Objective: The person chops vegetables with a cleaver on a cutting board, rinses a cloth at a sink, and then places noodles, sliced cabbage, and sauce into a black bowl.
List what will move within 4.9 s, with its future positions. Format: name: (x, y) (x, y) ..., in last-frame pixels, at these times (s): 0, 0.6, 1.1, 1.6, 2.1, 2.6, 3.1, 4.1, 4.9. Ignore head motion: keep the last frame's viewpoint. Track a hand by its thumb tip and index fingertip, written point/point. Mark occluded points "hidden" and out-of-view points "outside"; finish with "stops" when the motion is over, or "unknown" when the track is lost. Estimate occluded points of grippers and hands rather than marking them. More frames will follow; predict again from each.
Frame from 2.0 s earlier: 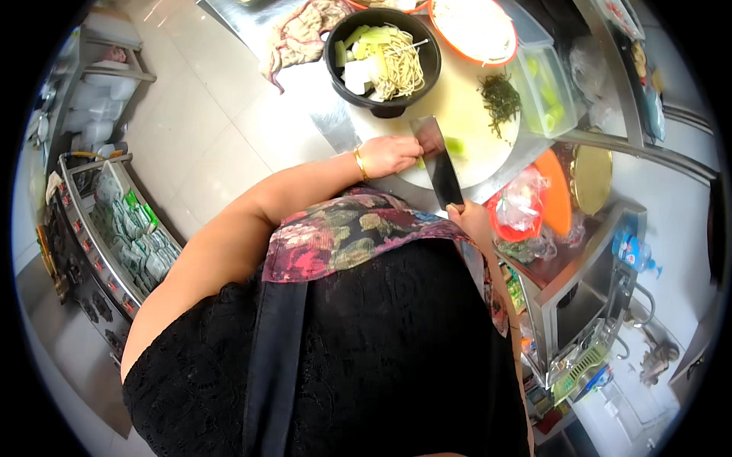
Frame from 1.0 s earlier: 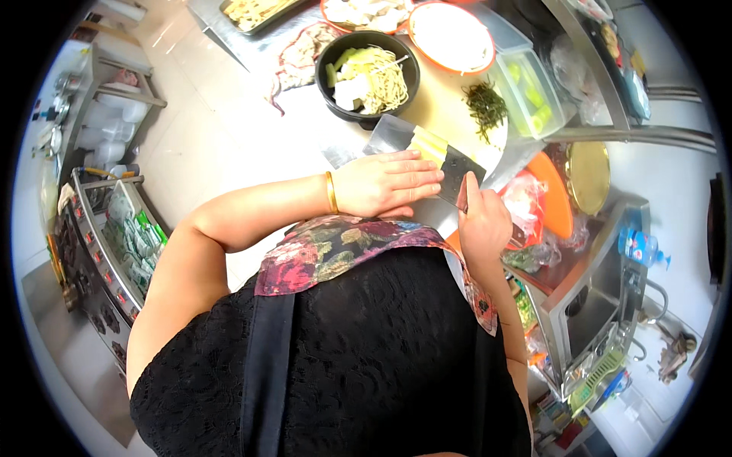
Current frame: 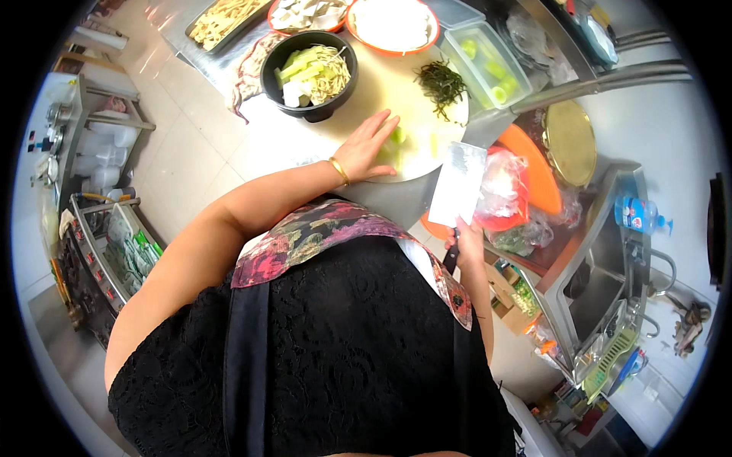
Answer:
steel cleaver: (457, 187) (404, 156) (392, 157) (384, 155) (380, 155) (381, 156) (408, 166) (446, 132) (421, 133)
green vegetable chunk: (395, 139) (364, 154) (379, 156) (381, 162) (379, 162) (376, 163) hidden hidden hidden
bunch of thin green vegetable slices: hidden hidden (397, 130) (397, 130) (397, 130) (397, 130) (391, 140) (454, 84) hidden
left hand: (389, 158)/(393, 113) (353, 155)/(365, 144) (362, 157)/(374, 148) (363, 162)/(374, 155) (361, 162)/(366, 156) (364, 161)/(368, 156) (384, 197)/(405, 163) (456, 103)/(463, 80) (280, 61)/(271, 41)
right hand: (458, 212)/(456, 217) (422, 187)/(429, 192) (421, 189)/(428, 196) (410, 189)/(417, 196) (407, 193)/(414, 199) (403, 194)/(412, 197) (430, 201)/(434, 173) (433, 145)/(434, 155) (436, 171)/(442, 152)

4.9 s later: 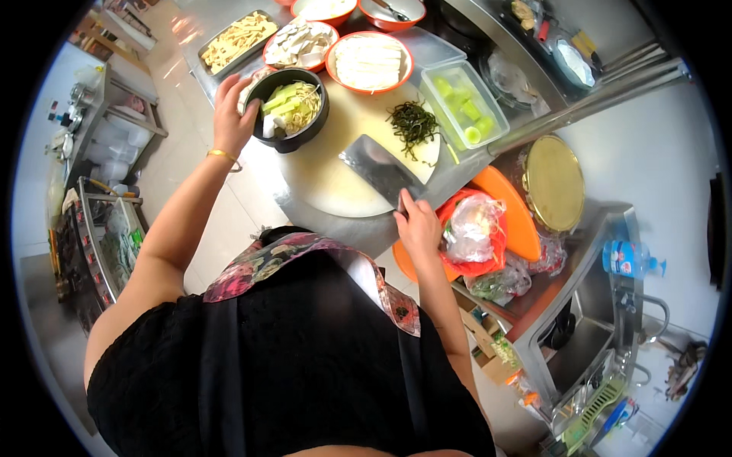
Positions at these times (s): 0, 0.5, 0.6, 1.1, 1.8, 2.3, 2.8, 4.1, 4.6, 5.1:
steel cleaver: (383, 171) (361, 154) stops
black bowl with handles: (287, 109) (299, 112) (299, 112) (284, 118) (220, 81) (240, 85) (245, 91) (231, 80) stops
handful of white square slices: hidden hidden hidden hidden (288, 22) (191, 56) (209, 67) (201, 58) stops
second handful of white square slices: hidden hidden hidden hidden hidden hidden hidden (325, 49) (323, 26) (245, 65)
left hand: (257, 96)/(251, 77) (237, 154)/(234, 141) (237, 145)/(239, 137) (254, 132)/(264, 125) (198, 96)/(210, 90) (220, 89)/(234, 86) (225, 96)/(238, 93) (210, 91)/(220, 91) (210, 85)/(223, 82) (209, 86)/(225, 79)
right hand: (398, 209)/(405, 192) (467, 164)/(474, 168) (468, 168)/(474, 170) (397, 66)/(406, 60) (325, 33)/(338, 26) (241, 57)/(248, 54) (254, 75)/(256, 70) (318, 50)/(332, 39) (314, 30)/(320, 24) (239, 64)/(243, 54)

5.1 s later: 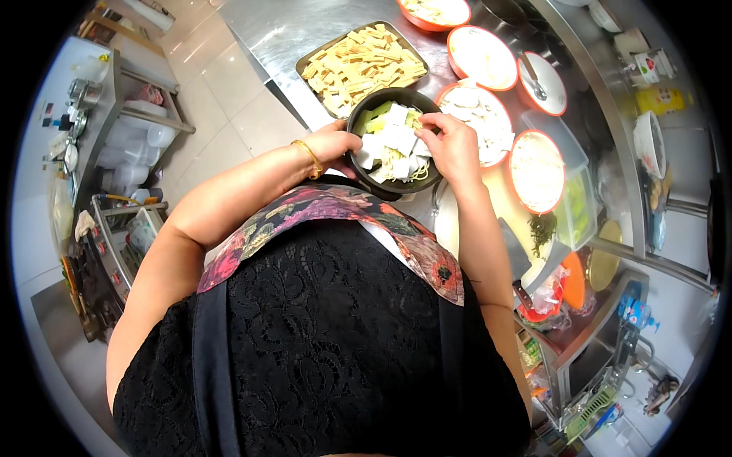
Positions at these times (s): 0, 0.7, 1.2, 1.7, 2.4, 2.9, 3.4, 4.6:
black bowl with handles: (397, 142) (395, 138) (394, 137) (397, 139) (399, 142) (325, 49) outside outside
left hand: (358, 146)/(366, 129) (357, 143)/(365, 130) (352, 144)/(359, 132) (358, 144)/(364, 130) (360, 147)/(365, 132) (295, 66)/(310, 69) (287, 11)/(298, 30) (199, 113)/(201, 119)
right hand: (416, 134)/(417, 116) (427, 125)/(427, 109) (495, 114)/(496, 115) (430, 150)/(430, 133) (433, 127)/(430, 117) (479, 159)/(486, 143) (401, 102)/(407, 96) outside

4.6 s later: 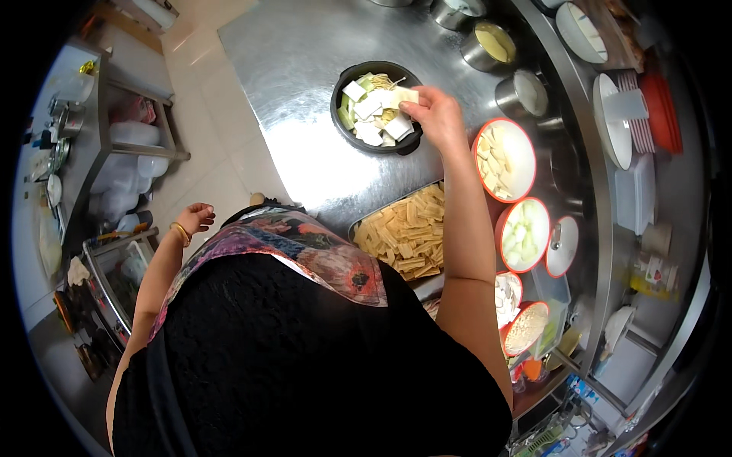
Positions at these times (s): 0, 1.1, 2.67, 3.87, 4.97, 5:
black bowl with handles: (377, 107) (377, 107) (377, 107) (377, 107) (336, 66) (334, 63)
pale yellow slices: (404, 97) (374, 97) hidden hidden hidden hidden
steel fridge door: hidden hidden (271, 147) (188, 134) hidden hidden
clear plastic bag of noodles: hidden hidden hidden (317, 166) (396, 154) (398, 144)
left hand: (211, 205)/(212, 207) (216, 211)/(215, 211) (254, 156)/(264, 172) (151, 145)/(145, 138) (316, 57)/(323, 55) (314, 53)/(319, 49)
right hand: (407, 100)/(416, 87) (466, 106)/(474, 100) (330, 215)/(329, 201) (327, 165)/(329, 167) (491, 150)/(493, 132) (481, 147)/(485, 132)

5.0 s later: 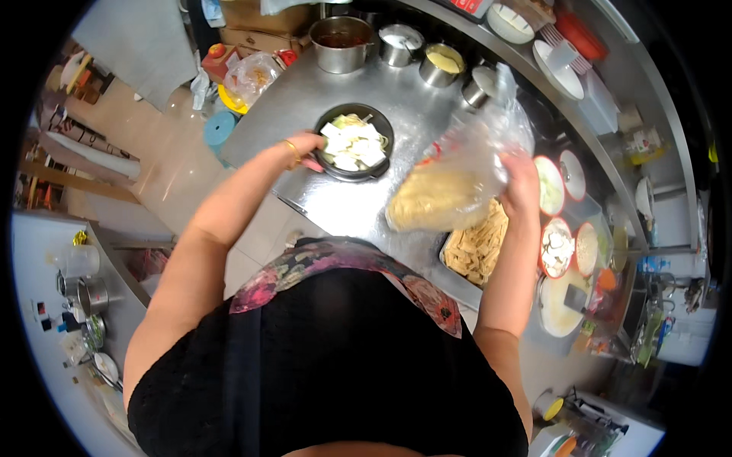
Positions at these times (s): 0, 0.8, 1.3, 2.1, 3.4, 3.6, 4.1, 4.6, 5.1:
black bowl with handles: (353, 143) (338, 134) stops
clear plastic bag of noodles: (455, 181) (433, 189) (410, 177) stops
handful of yellow noodles: hidden hidden hidden (416, 120) (342, 140) (342, 140) hidden hidden hidden
handful of yellow noodles: hidden hidden hidden hidden (532, 97) (521, 5) (292, 70) stops
left hand: (326, 142)/(322, 137) (395, 189)/(393, 177) (348, 158)/(354, 153) (304, 153)/(308, 148) (291, 153)/(295, 147) (285, 150)/(288, 145) (275, 139)/(279, 133) (311, 131)/(314, 124) (351, 123)/(363, 107)
right hand: (504, 152)/(499, 140) (446, 200)/(451, 201) (440, 195)/(444, 187) (420, 122)/(426, 102) (625, 110)/(612, 94) (609, 16)/outside (403, 172)/(409, 161) (404, 92)/(402, 92) (358, 87)/(353, 88)

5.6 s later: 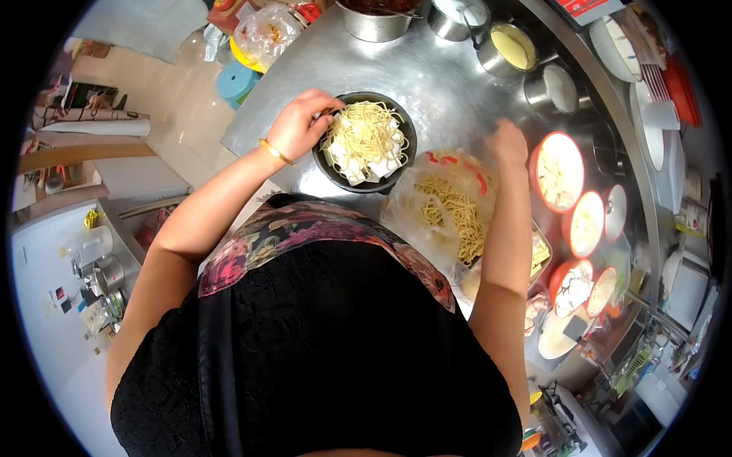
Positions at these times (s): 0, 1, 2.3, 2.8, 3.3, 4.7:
black bowl with handles: (364, 142) (325, 75) (325, 65) (324, 62) (310, 43) (432, 72)
metal sauce ladle: hidden (397, 5) (408, 31) (354, 33) (360, 51) (394, 20)
metal seasoning spoon: (470, 29) (470, 29) (470, 29) (470, 29) (470, 29) (485, 32)
left hand: (329, 116)/(337, 104) (291, 81)/(296, 72) (297, 72)/(300, 63) (290, 75)/(302, 66) (265, 73)/(294, 65) (409, 75)/(400, 65)
right hand: (491, 127)/(493, 124) outside (433, 22)/(425, 22) (369, 59)/(366, 34) (363, 104)/(355, 80) (515, 41)/(504, 42)

